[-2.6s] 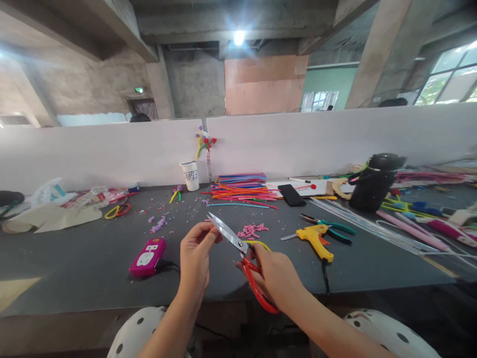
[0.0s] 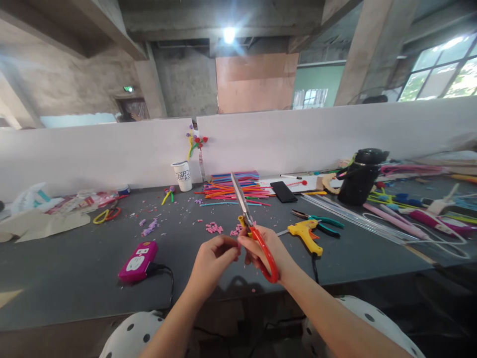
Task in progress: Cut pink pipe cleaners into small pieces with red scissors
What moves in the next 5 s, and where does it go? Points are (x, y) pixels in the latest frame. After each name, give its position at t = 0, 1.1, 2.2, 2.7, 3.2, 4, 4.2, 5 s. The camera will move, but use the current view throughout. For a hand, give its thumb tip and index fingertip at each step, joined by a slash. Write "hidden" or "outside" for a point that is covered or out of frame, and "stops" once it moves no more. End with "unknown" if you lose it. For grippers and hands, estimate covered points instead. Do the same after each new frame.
scissors with red and yellow handles: (250, 224) (239, 251) (236, 249) (245, 240) (272, 218) (296, 233) (295, 219) (261, 228)
short pink pipe cleaner piece: (239, 247) (210, 228) (208, 228) (211, 227) (235, 232) hidden hidden hidden
left hand: (238, 250)/(241, 250) (209, 229)/(210, 231) (207, 228)/(207, 228) (211, 228)/(213, 232) (235, 232)/(233, 241) (222, 253)/(223, 254) (222, 254)/(223, 257) (201, 221)/(206, 224)
right hand: (238, 238)/(241, 241) (236, 258)/(243, 255) (234, 261)/(244, 255) (236, 247)/(245, 258) (263, 219)/(268, 234) (294, 239)/(300, 241) (288, 226)/(288, 231) (272, 236)/(264, 227)

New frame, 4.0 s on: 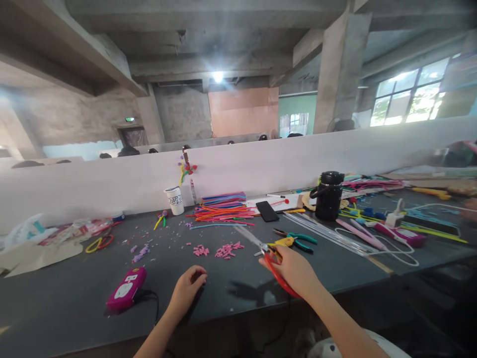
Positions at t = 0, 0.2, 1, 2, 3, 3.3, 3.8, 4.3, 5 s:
scissors with red and yellow handles: (266, 252) (265, 239) (240, 249) (225, 253) (216, 258) (218, 254) (220, 252) stops
left hand: (205, 275)/(207, 275) (205, 275)/(207, 279) (189, 244)/(194, 247) (211, 263)/(209, 266) (213, 273)/(218, 273) (214, 273)/(219, 273) stops
right hand: (264, 257)/(270, 259) (260, 246)/(260, 250) (248, 256)/(243, 247) (223, 267)/(224, 268) (219, 270)/(220, 272) (221, 269)/(220, 271) (222, 266)/(222, 268) stops

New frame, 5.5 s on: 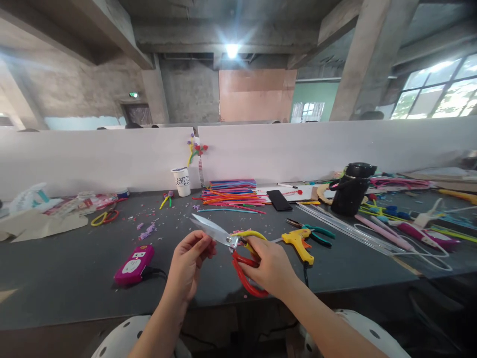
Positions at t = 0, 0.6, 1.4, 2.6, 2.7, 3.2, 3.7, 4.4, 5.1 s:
scissors with red and yellow handles: (234, 245) (236, 258) (234, 259) (234, 259) (233, 259) (233, 258) (245, 231) (238, 236) (234, 259)
short pink pipe cleaner piece: (209, 237) (206, 234) (202, 232) (200, 234) (200, 234) (199, 233) (229, 249) (234, 255) (201, 234)
left hand: (209, 237)/(207, 241) (206, 235)/(206, 236) (203, 237)/(205, 239) (203, 236)/(203, 236) (202, 236)/(203, 236) (201, 236)/(203, 236) (230, 250)/(233, 255) (234, 260)/(235, 261) (203, 236)/(204, 238)
right hand: (239, 261)/(242, 247) (235, 272)/(237, 262) (233, 277)/(240, 263) (234, 277)/(242, 268) (234, 277)/(242, 269) (235, 275)/(244, 270) (236, 249)/(238, 250) (235, 252)/(238, 255) (233, 274)/(238, 264)

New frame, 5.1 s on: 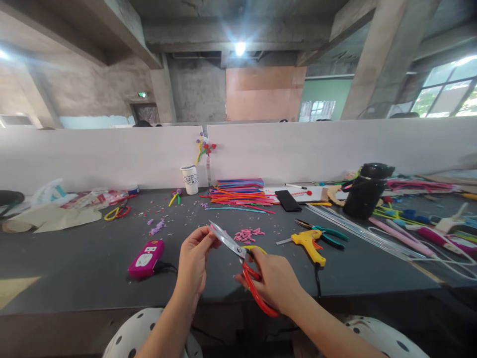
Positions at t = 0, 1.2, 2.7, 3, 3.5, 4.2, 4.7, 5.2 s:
scissors with red and yellow handles: (244, 257) (244, 256) (255, 235) (253, 232) (252, 234) (246, 256) stops
short pink pipe cleaner piece: (213, 231) (212, 229) (242, 249) (245, 253) (242, 250) (214, 231) stops
left hand: (216, 233)/(217, 235) (215, 232)/(217, 232) (243, 250)/(244, 255) (245, 253)/(249, 259) (244, 253)/(245, 252) (217, 233)/(218, 234) stops
right hand: (244, 271)/(249, 263) (242, 267)/(250, 264) (247, 248)/(249, 252) (244, 245)/(248, 247) (244, 246)/(251, 252) (242, 268)/(251, 261) stops

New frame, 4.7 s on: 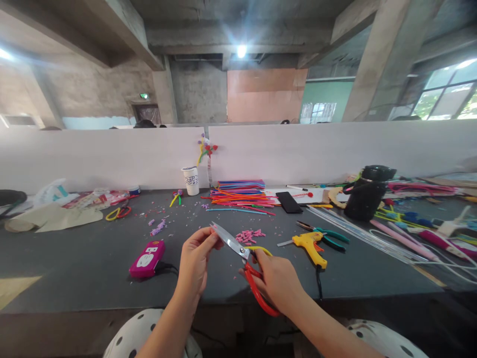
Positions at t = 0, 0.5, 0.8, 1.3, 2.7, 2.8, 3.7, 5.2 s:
scissors with red and yellow handles: (247, 257) (246, 256) (246, 256) (246, 256) (246, 257) (246, 257) (260, 233) (245, 257)
short pink pipe cleaner piece: (215, 231) (214, 231) (214, 230) (213, 230) (214, 232) (215, 233) (247, 255) (214, 231)
left hand: (218, 233)/(220, 234) (218, 234)/(219, 235) (218, 233)/(219, 235) (217, 233)/(219, 233) (218, 235)/(219, 233) (218, 234)/(219, 233) (250, 260)/(249, 265) (215, 239)/(217, 239)
right hand: (246, 267)/(254, 263) (245, 267)/(254, 262) (245, 266)/(254, 263) (243, 268)/(252, 264) (242, 268)/(253, 264) (243, 268)/(253, 265) (251, 249)/(249, 253) (244, 266)/(252, 260)

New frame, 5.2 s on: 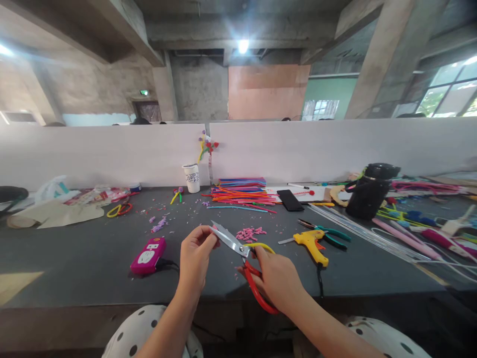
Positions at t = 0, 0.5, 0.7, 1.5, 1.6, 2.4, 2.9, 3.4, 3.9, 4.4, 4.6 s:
scissors with red and yellow handles: (246, 255) (245, 254) (245, 254) (245, 254) (245, 254) (265, 230) (255, 235) (255, 233) (248, 252) stops
short pink pipe cleaner piece: (215, 229) (214, 229) (214, 228) (213, 230) (214, 230) (248, 252) (249, 251) (250, 255) (222, 232) (218, 232) (217, 231)
left hand: (216, 236)/(218, 236) (216, 234)/(218, 234) (217, 234)/(219, 234) (215, 234)/(217, 232) (214, 232)/(217, 231) (250, 254)/(251, 260) (248, 251)/(253, 261) (252, 258)/(253, 258) (223, 232)/(222, 236) stops
right hand: (245, 264)/(253, 257) (244, 265)/(253, 258) (244, 263)/(253, 258) (243, 266)/(254, 259) (246, 265)/(255, 260) (252, 244)/(252, 249) (249, 251)/(252, 254) (246, 248)/(251, 251) (246, 266)/(250, 259) stops

